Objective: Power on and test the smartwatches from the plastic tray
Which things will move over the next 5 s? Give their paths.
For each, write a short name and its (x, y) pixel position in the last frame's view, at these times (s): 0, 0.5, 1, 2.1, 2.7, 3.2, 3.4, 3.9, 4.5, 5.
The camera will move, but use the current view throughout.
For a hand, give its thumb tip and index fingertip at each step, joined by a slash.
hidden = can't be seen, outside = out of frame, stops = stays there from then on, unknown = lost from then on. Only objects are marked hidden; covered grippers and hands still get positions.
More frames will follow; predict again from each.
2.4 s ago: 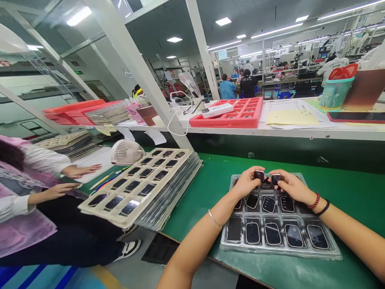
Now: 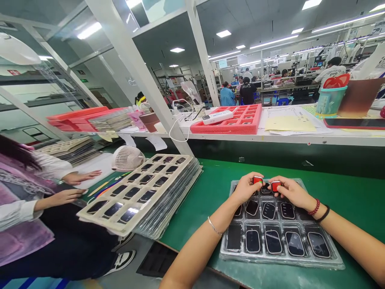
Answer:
left hand: (264, 185)/(264, 178) (262, 179)/(264, 180) (259, 177)/(263, 173) (262, 181)/(261, 177) (261, 184)/(261, 175) (263, 186)/(263, 175) (261, 184)/(264, 174) (261, 184)/(265, 175) (261, 187)/(264, 172) (260, 188)/(264, 172)

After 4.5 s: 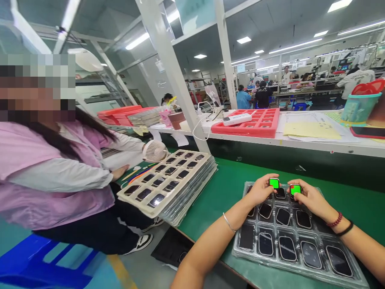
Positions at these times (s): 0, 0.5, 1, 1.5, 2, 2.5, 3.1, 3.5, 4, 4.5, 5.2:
black square smartwatch: (274, 184) (275, 182) (274, 181) (273, 182) (273, 182) (269, 173) (268, 172) (275, 181) (276, 184) stops
black square smartwatch: (295, 190) (296, 190) (294, 189) (293, 189) (293, 188) (298, 182) (303, 179) (297, 186) (297, 190) stops
left hand: (276, 190)/(280, 176) (275, 190)/(280, 176) (277, 187)/(279, 176) (275, 190)/(278, 177) (275, 190)/(278, 175) (267, 171)/(274, 172) (265, 170)/(273, 172) (278, 191)/(279, 175) (276, 192)/(281, 178) (277, 192)/(282, 178) (278, 193)/(284, 179)
right hand: (293, 194)/(288, 184) (295, 193)/(289, 186) (294, 194)/(288, 183) (295, 195)/(287, 184) (294, 195)/(286, 183) (296, 188)/(293, 174) (307, 174)/(294, 181) (293, 193)/(291, 181) (294, 194)/(291, 184) stops

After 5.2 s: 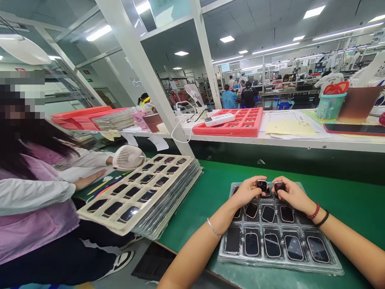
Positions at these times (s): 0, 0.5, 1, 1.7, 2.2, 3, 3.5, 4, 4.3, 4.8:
black square smartwatch: (262, 185) (261, 186) (261, 186) (261, 187) (261, 186) (262, 187) (266, 200) outside (260, 186) (262, 189)
black square smartwatch: (280, 188) (279, 188) (279, 188) (278, 189) (278, 189) (279, 190) (279, 191) (281, 183) (339, 251) (358, 252)
left hand: (263, 192)/(268, 178) (262, 192)/(267, 179) (263, 190)/(267, 179) (264, 187)/(267, 182) (264, 191)/(267, 180) (262, 191)/(267, 182) (264, 220)/(274, 191) outside (264, 202)/(265, 178) (265, 209)/(268, 181)
right hand: (278, 192)/(273, 184) (279, 194)/(272, 184) (276, 193)/(272, 185) (277, 190)/(271, 186) (276, 194)/(271, 187) (278, 195)/(272, 190) (277, 195)/(270, 187) (285, 180)/(276, 174) (374, 268)/(317, 227) outside/(322, 225)

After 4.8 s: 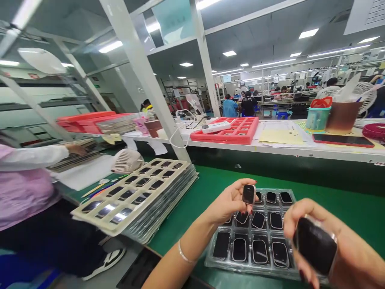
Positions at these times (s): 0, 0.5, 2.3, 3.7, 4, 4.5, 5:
black square smartwatch: (248, 193) (255, 279) (248, 192) stops
black square smartwatch: (315, 245) (281, 192) (281, 203) (265, 194) stops
left hand: (249, 212)/(255, 186) (241, 288)/(272, 242) (248, 200)/(252, 186) (252, 195)/(254, 182) (251, 196)/(253, 183) (250, 194)/(253, 183) (253, 196)/(252, 182)
right hand: (335, 244)/(292, 224) (291, 183)/(275, 178) (276, 208)/(267, 189) (267, 198)/(262, 186) stops

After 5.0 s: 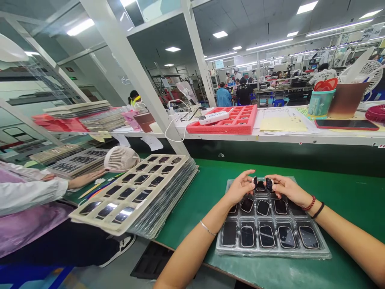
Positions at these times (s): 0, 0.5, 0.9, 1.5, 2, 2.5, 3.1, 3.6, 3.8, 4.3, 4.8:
black square smartwatch: (254, 182) (255, 184) (255, 184) (253, 180) (250, 182) (249, 183) (236, 237) hidden hidden hidden (238, 230)
black square smartwatch: (269, 184) (269, 186) (269, 185) (270, 182) (271, 186) (282, 186) (300, 207) (300, 208) (300, 208) hidden hidden
black square smartwatch: (247, 237) (247, 237) (247, 237) (247, 237) (247, 237) (247, 237) (247, 237) (247, 237) (247, 237) (256, 218) (258, 181)
black square smartwatch: (266, 236) (266, 236) (266, 236) (266, 236) (266, 236) (266, 236) (266, 236) (266, 236) (266, 236) (279, 192) (274, 178)
left hand: (256, 185)/(255, 172) (257, 186)/(255, 175) (258, 187)/(256, 176) (254, 183)/(254, 173) (253, 188)/(254, 174) (250, 181)/(251, 178) (239, 230)/(239, 233) (260, 243)/(257, 228) (262, 238)/(259, 226) (262, 223)/(262, 215) (262, 180)/(262, 175)
right hand: (271, 187)/(264, 178) (270, 187)/(264, 179) (271, 188)/(264, 179) (272, 184)/(267, 174) (272, 191)/(265, 180) (280, 186)/(278, 188) (295, 198)/(301, 203) (269, 237)/(264, 232) (274, 233)/(271, 231) (274, 193)/(277, 188) (275, 180)/(270, 171)

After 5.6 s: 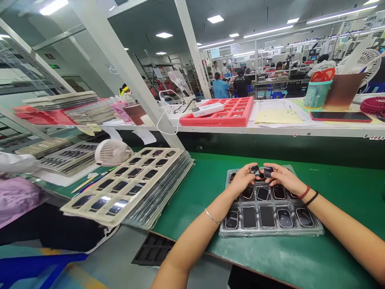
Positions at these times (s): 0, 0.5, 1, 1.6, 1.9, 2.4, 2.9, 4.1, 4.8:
left hand: (257, 176)/(258, 164) (256, 172)/(260, 171) (259, 176)/(261, 171) (259, 176)/(261, 173) (259, 177)/(262, 172) (259, 176)/(261, 171) (255, 179)/(259, 168) (258, 180)/(260, 166) (257, 176)/(260, 171)
right hand: (269, 174)/(264, 166) (269, 174)/(263, 173) (267, 177)/(262, 172) (266, 177)/(262, 173) (267, 178)/(262, 175) (267, 179)/(263, 174) (268, 181)/(262, 173) (269, 182)/(262, 169) (268, 177)/(261, 174)

